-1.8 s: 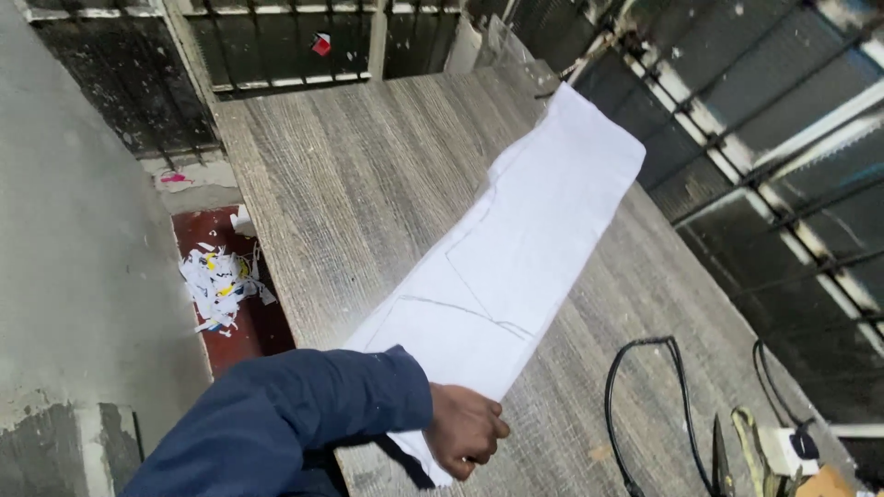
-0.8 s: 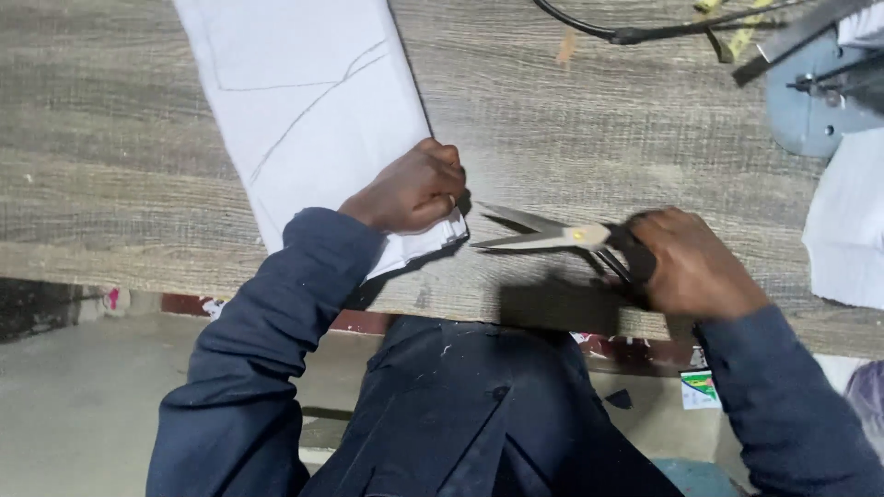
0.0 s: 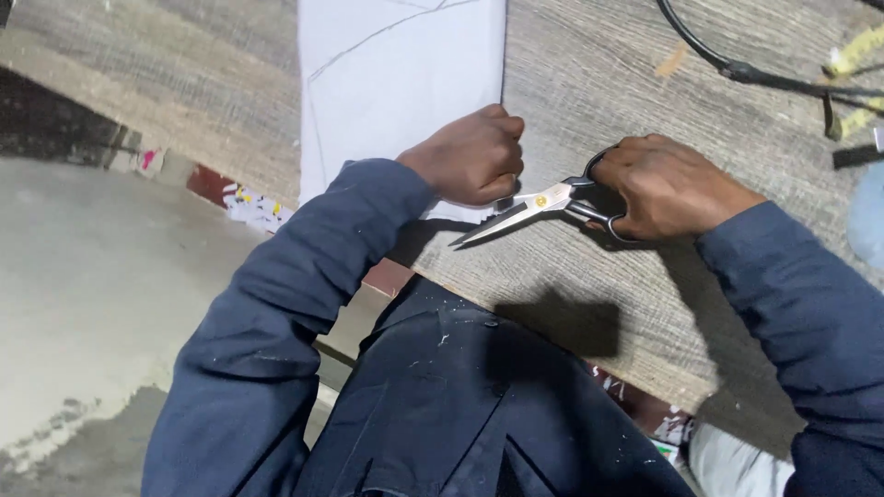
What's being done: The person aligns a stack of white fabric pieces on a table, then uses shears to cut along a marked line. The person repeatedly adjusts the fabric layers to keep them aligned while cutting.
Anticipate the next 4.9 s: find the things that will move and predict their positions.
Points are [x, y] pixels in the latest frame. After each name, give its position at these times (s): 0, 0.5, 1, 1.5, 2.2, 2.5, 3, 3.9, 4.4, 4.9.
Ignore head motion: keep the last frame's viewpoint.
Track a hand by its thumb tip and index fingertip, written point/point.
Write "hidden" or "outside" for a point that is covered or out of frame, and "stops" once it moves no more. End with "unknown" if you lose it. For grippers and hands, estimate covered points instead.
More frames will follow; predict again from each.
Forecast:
stack of white fabric pieces: [401, 62] [397, 81] [407, 103] [401, 34] outside outside outside outside outside outside
black-handled tailor's shears: [544, 202] [549, 223] [526, 197] [418, 194] [533, 266] [553, 261] [583, 274] stops
left hand: [516, 180]/[485, 183] [500, 131]/[488, 158] [473, 47]/[465, 90] unknown
right hand: [605, 223]/[613, 198] [609, 230]/[616, 211] [593, 230]/[602, 221] [466, 235]/[466, 205] [559, 308]/[567, 282] [546, 223]/[547, 207] [476, 130]/[476, 104] [457, 90]/outside [471, 123]/[480, 61] [494, 126]/[493, 74]

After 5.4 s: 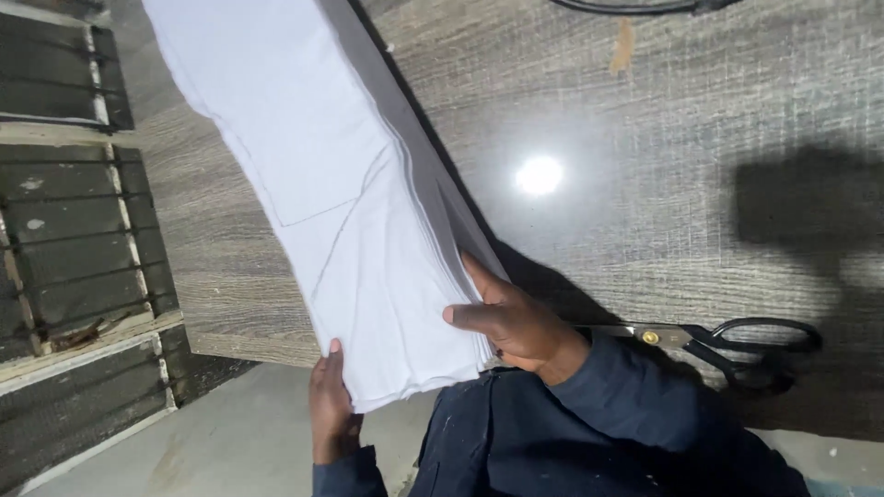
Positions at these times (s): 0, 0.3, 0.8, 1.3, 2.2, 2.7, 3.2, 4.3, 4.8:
stack of white fabric pieces: [311, 159] [314, 150] [320, 154] [322, 158] [329, 158] [341, 160] [358, 162] [383, 178] [371, 183]
black-handled tailor's shears: [668, 338] [668, 338] [668, 338] [668, 338] [668, 338] [668, 338] [738, 306] outside outside
left hand: [329, 343]/[353, 366] [341, 333]/[366, 334] [340, 331]/[359, 332] [337, 341]/[349, 338] [353, 336]/[366, 369] [351, 355]/[314, 318] [459, 299]/[412, 259] [377, 299]/[344, 288] [367, 311]/[349, 299]
right hand: [448, 309]/[440, 249] [458, 299]/[453, 248] [462, 298]/[487, 309] [486, 322]/[506, 317] [496, 334]/[538, 345] [558, 352]/[573, 357] [757, 303]/[787, 223] [544, 295]/[515, 277] [517, 318]/[513, 283]

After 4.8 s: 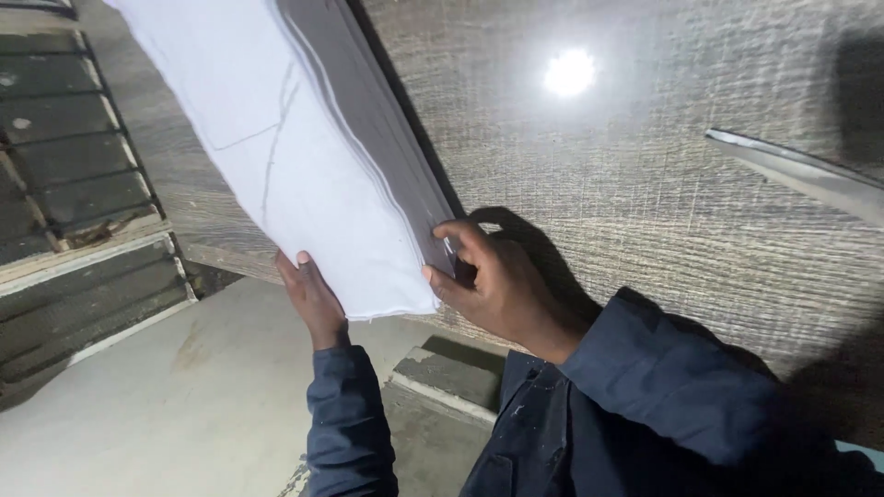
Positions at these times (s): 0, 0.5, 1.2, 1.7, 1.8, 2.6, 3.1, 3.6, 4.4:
stack of white fabric pieces: [283, 110] [280, 115] [277, 121] [297, 120] [287, 125] [305, 125] [304, 134] [295, 125] [278, 100]
left hand: [297, 250]/[288, 233] [300, 264]/[294, 248] [299, 265]/[294, 251] [300, 255]/[294, 240] [300, 253]/[294, 238] [303, 258]/[302, 243] [301, 258]/[298, 243] [298, 260]/[294, 245] [285, 258]/[281, 247]
right hand: [432, 278]/[436, 238] [433, 273]/[436, 238] [423, 298]/[464, 297] [482, 271]/[472, 266] [473, 265]/[454, 258] [451, 265]/[478, 275] [459, 261]/[437, 249] [422, 280]/[445, 252] [402, 264]/[453, 270]

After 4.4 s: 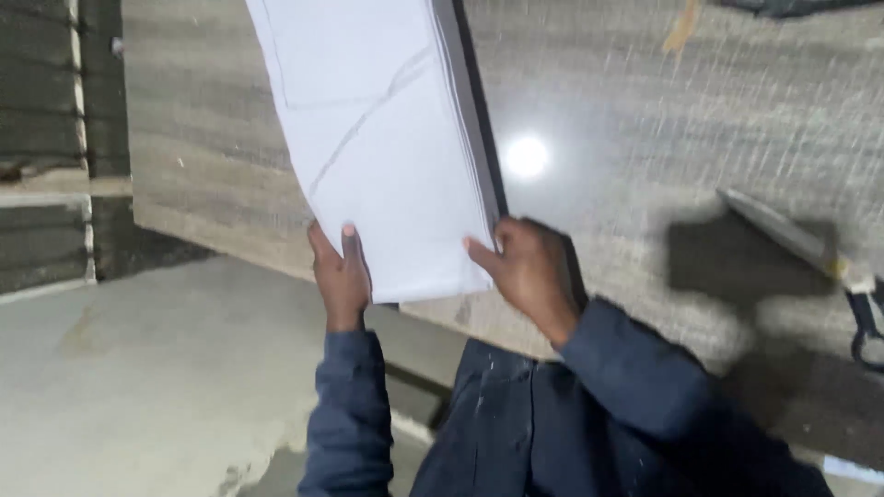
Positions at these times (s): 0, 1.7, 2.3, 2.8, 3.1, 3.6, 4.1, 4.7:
stack of white fabric pieces: [373, 90] [388, 70] [388, 70] [388, 70] [388, 70] [361, 38] [359, 30] [361, 28]
right hand: [464, 254]/[507, 268] [532, 153]/[515, 147] [532, 142]/[515, 135] [530, 135]/[511, 131] [517, 144]/[503, 132] [480, 94]/[471, 55] [476, 81]/[458, 47] [441, 181]/[451, 128]

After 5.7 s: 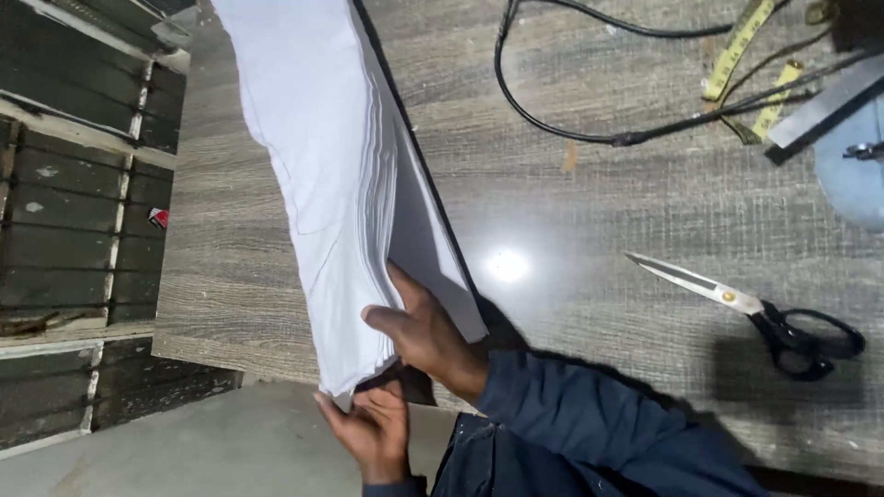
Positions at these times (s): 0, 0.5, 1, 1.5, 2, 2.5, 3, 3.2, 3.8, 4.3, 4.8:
stack of white fabric pieces: [331, 173] [344, 169] [349, 186] [356, 182] [359, 177] [357, 186] [354, 188] [358, 190] [358, 186] stops
left hand: [317, 387]/[346, 348] [354, 357]/[361, 340] [357, 355]/[362, 340] [343, 342]/[344, 326] [353, 341]/[352, 327] [352, 342]/[344, 332] [356, 362]/[358, 350] [351, 358]/[333, 347] [355, 298]/[349, 297] [353, 299]/[345, 303] [351, 302]/[344, 309]
right hand: [367, 306]/[358, 258] [410, 294]/[407, 256] [424, 293]/[425, 263] [442, 293]/[459, 287] [446, 293]/[465, 309] [453, 310]/[490, 320] [464, 290]/[507, 306] [469, 255]/[466, 248] [454, 232]/[442, 203] [441, 208]/[437, 192] [442, 197]/[439, 171]

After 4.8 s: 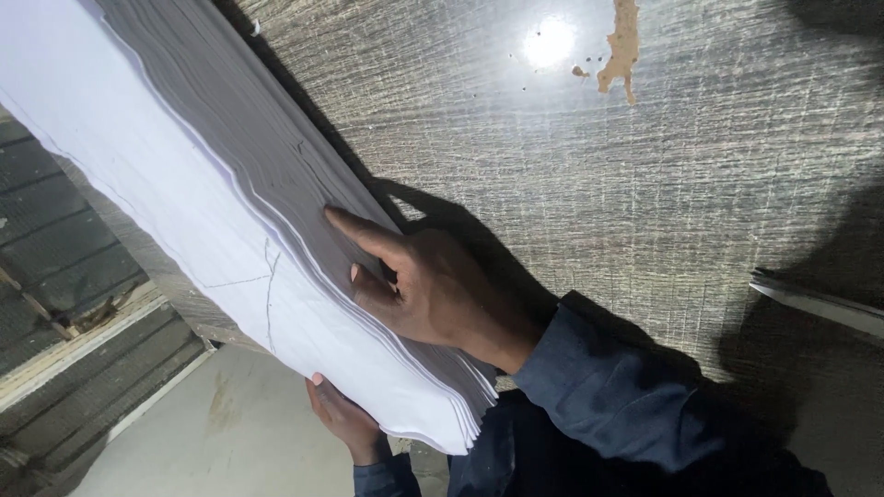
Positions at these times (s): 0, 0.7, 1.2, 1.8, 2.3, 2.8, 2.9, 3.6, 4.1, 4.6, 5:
stack of white fabric pieces: [221, 214] [214, 230] [194, 267] [169, 332] [127, 406] [67, 494] [109, 439] [133, 414] [186, 355] [212, 306] [219, 284]
left hand: [312, 376]/[317, 353] [320, 380]/[326, 358] [302, 445]/[305, 424] [318, 457]/[316, 410] outside/[220, 478] outside outside outside/[284, 453] [304, 488]/[300, 433] [311, 464]/[307, 415] [324, 441]/[324, 407]
right hand: [349, 276]/[325, 210] [352, 384]/[446, 346] [400, 451]/[407, 378] outside/[333, 438] outside outside outside outside/[277, 492] outside/[340, 429] [392, 469]/[391, 390] [415, 434]/[470, 453]

